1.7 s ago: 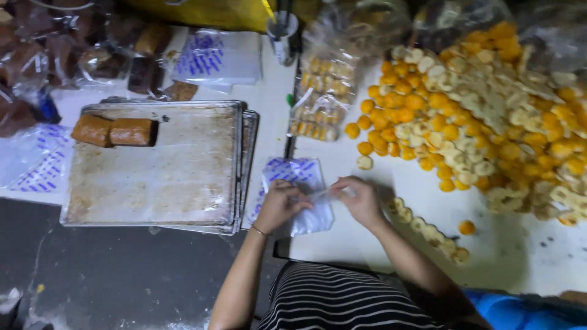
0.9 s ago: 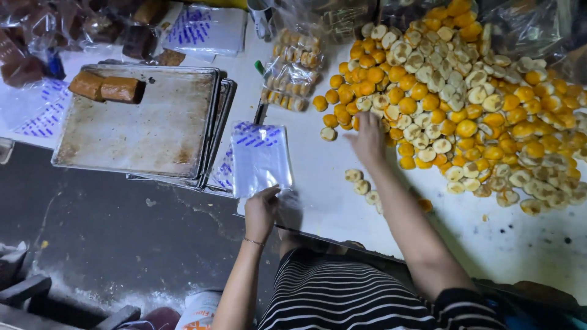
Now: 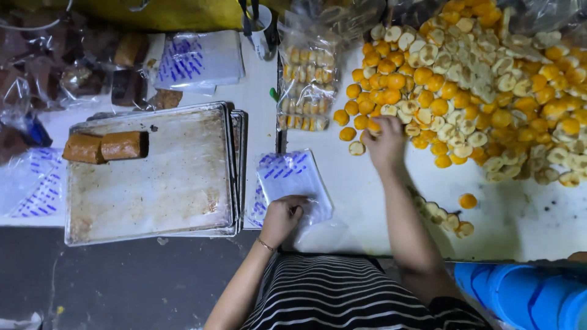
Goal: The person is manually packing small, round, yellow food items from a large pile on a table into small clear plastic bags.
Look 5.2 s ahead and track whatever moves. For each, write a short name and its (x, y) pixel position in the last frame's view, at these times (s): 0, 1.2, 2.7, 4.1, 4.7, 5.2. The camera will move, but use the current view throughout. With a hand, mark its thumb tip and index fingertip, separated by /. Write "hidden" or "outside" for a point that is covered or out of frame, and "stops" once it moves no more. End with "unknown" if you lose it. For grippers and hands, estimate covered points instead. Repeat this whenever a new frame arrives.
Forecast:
small clear plastic bag: (316, 216) (340, 225) (326, 188) (316, 178) (317, 84) (305, 88)
small clear plastic bag: hidden hidden hidden hidden (298, 194) (355, 189)
handful of round yellow cookies: (373, 126) (362, 147) (321, 194) (310, 187) (315, 86) (305, 89)
left hand: (301, 209)/(309, 205) (331, 228)/(336, 217) (312, 163)/(318, 168) (296, 158)/(296, 161) (293, 217)/(288, 218) (335, 191)/(333, 186)
right hand: (367, 134)/(374, 123) (357, 151)/(364, 133) (346, 179)/(353, 168) (339, 182)/(363, 154) (321, 80)/(321, 64) (380, 187)/(389, 184)

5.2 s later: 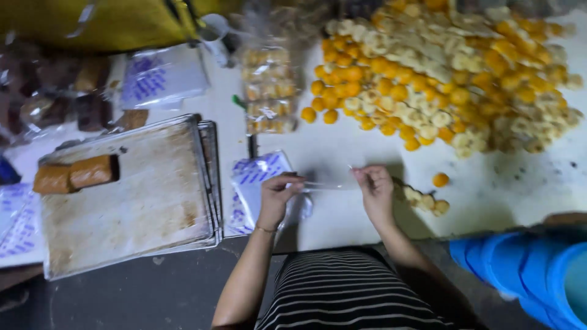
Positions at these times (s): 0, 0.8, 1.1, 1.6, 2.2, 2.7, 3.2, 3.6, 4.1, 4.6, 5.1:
small clear plastic bag: (326, 183) (371, 204) (350, 230) (314, 211) (313, 201) (335, 218) (324, 225) (291, 218) (311, 233) (423, 232) (438, 236)
handful of round yellow cookies: hidden hidden (464, 90) (449, 101) (439, 100) (414, 104) (332, 150) (327, 114) (331, 137) (443, 209) (463, 191)
left hand: (306, 188)/(304, 183) (361, 210)/(363, 210) (334, 229)/(338, 222) (301, 212)/(307, 207) (303, 201)/(312, 197) (325, 222)/(330, 216) (312, 228)/(316, 222) (280, 222)/(286, 216) (292, 217)/(303, 215) (401, 223)/(416, 220) (419, 228)/(427, 224)
right hand: (350, 177)/(358, 173) (419, 174)/(414, 179) (449, 100)/(463, 86) (435, 109)/(444, 96) (423, 100)/(449, 94) (399, 108)/(423, 97) (327, 153)/(329, 142) (316, 121)/(325, 108) (327, 143)/(340, 120) (436, 217)/(454, 206) (452, 203)/(475, 181)

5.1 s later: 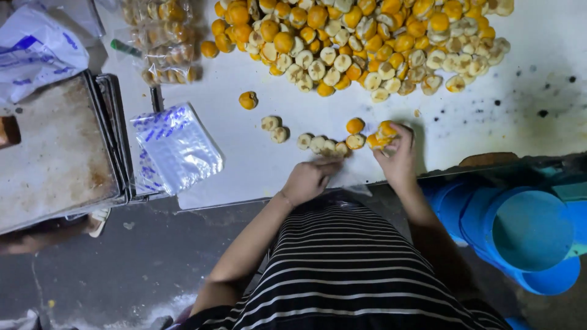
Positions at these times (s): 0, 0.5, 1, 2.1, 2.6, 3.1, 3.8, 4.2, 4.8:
small clear plastic bag: (349, 182) (316, 184) (287, 181) (327, 187) (319, 193) (299, 191) (321, 172) (296, 168) (254, 180)
handful of round yellow cookies: (382, 136) (354, 144) (392, 127) (406, 146) (402, 120) (363, 116) (347, 145) (312, 159) (252, 185)
left hand: (330, 175)/(339, 170) (290, 184)/(301, 176) (263, 178)/(274, 169) (296, 185)/(307, 178) (293, 191)/(300, 182) (274, 184)/(289, 179) (303, 173)/(309, 160) (292, 185)/(293, 156) (221, 180)/(234, 153)
right hand: (373, 149)/(391, 124) (352, 152)/(357, 134) (379, 131)/(399, 112) (394, 144)/(408, 139) (393, 124)/(408, 114) (353, 129)/(374, 109) (343, 162)/(360, 131) (299, 174)/(290, 161) (274, 202)/(239, 171)

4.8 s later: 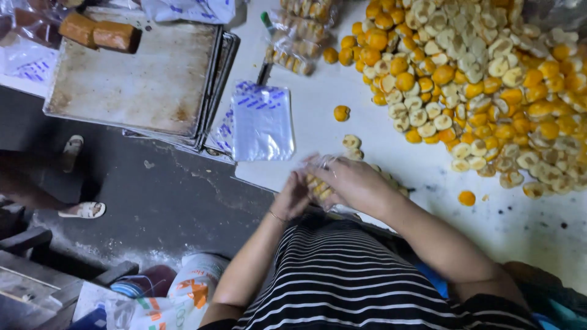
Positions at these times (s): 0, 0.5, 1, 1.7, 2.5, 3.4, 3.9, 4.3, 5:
small clear plastic bag: (318, 183) (291, 152) (287, 115) (310, 44) (291, 49) stops
small clear plastic bag: hidden hidden hidden (265, 125) (355, 171) (323, 203) (320, 183) (340, 191) (363, 218)
handful of round yellow cookies: (318, 187) (284, 153) (274, 118) (282, 86) (291, 48) stops
left hand: (295, 169)/(311, 152) (279, 122)/(282, 127) (263, 83)/(265, 85) (254, 151)/(253, 144) (359, 160)/(360, 162) (308, 182)/(313, 179) (312, 165)/(321, 165) (329, 173)/(336, 172) (350, 199)/(360, 198)
right hand: (326, 212)/(308, 169) (342, 117)/(346, 102) (312, 101)/(320, 86) (306, 18)/(310, 9) (365, 165)/(366, 162) (425, 167)/(430, 161) (429, 143)/(435, 131) (411, 128)/(427, 125) (416, 123)/(437, 118)

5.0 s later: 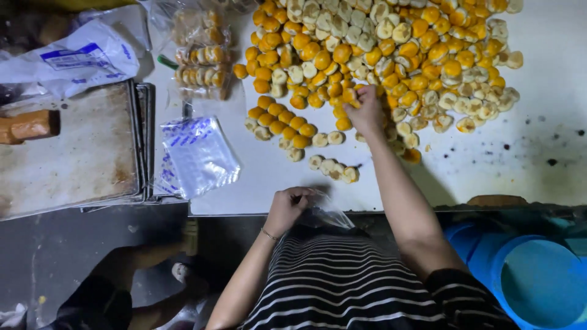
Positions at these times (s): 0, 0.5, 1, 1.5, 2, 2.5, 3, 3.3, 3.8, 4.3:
small clear plastic bag: (323, 211) (290, 206) (271, 191) (280, 189) (300, 205) (298, 200) (278, 192) (288, 188) (311, 197) (306, 202)
handful of round yellow cookies: (351, 97) (378, 106) (343, 110) (341, 114) (349, 120) (360, 109) (369, 115) (358, 140) (334, 127) (302, 181)
left hand: (305, 198)/(314, 193) (268, 196)/(277, 192) (250, 183)/(258, 179) (256, 179)/(264, 175) (277, 199)/(285, 194) (274, 196)/(281, 191) (262, 179)/(268, 175) (269, 175)/(278, 171) (286, 191)/(303, 188) (298, 187)/(301, 170)
right hand: (345, 105)/(362, 93) (371, 108)/(379, 96) (332, 124)/(348, 104) (341, 131)/(342, 109) (346, 128)/(343, 119) (359, 118)/(361, 103) (357, 127)/(371, 110) (360, 148)/(360, 138) (333, 140)/(337, 119) (312, 192)/(297, 169)

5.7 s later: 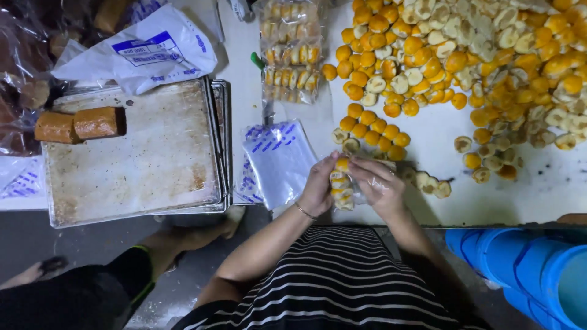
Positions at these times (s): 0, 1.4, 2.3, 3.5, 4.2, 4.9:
small clear plastic bag: (292, 79) (292, 79) (290, 79) (295, 96) (290, 107) (291, 111)
small clear plastic bag: (345, 185) (293, 54) (290, 47) stops
stack of clear bags with blue print: (281, 162) (281, 162) (281, 162) (281, 162) (281, 162) (286, 177)
handful of round yellow cookies: (291, 79) (291, 79) (289, 81) (298, 106) (291, 118) (291, 116)
handful of round yellow cookies: (341, 183) (290, 57) (290, 48) stops
left hand: (343, 151)/(345, 159) (295, 198)/(296, 196) unknown
right hand: (351, 171)/(346, 167) (307, 50)/(311, 46) (270, 98)/(284, 89) (307, 72)/(312, 68) (313, 81)/(312, 88) (309, 157)/(306, 148)

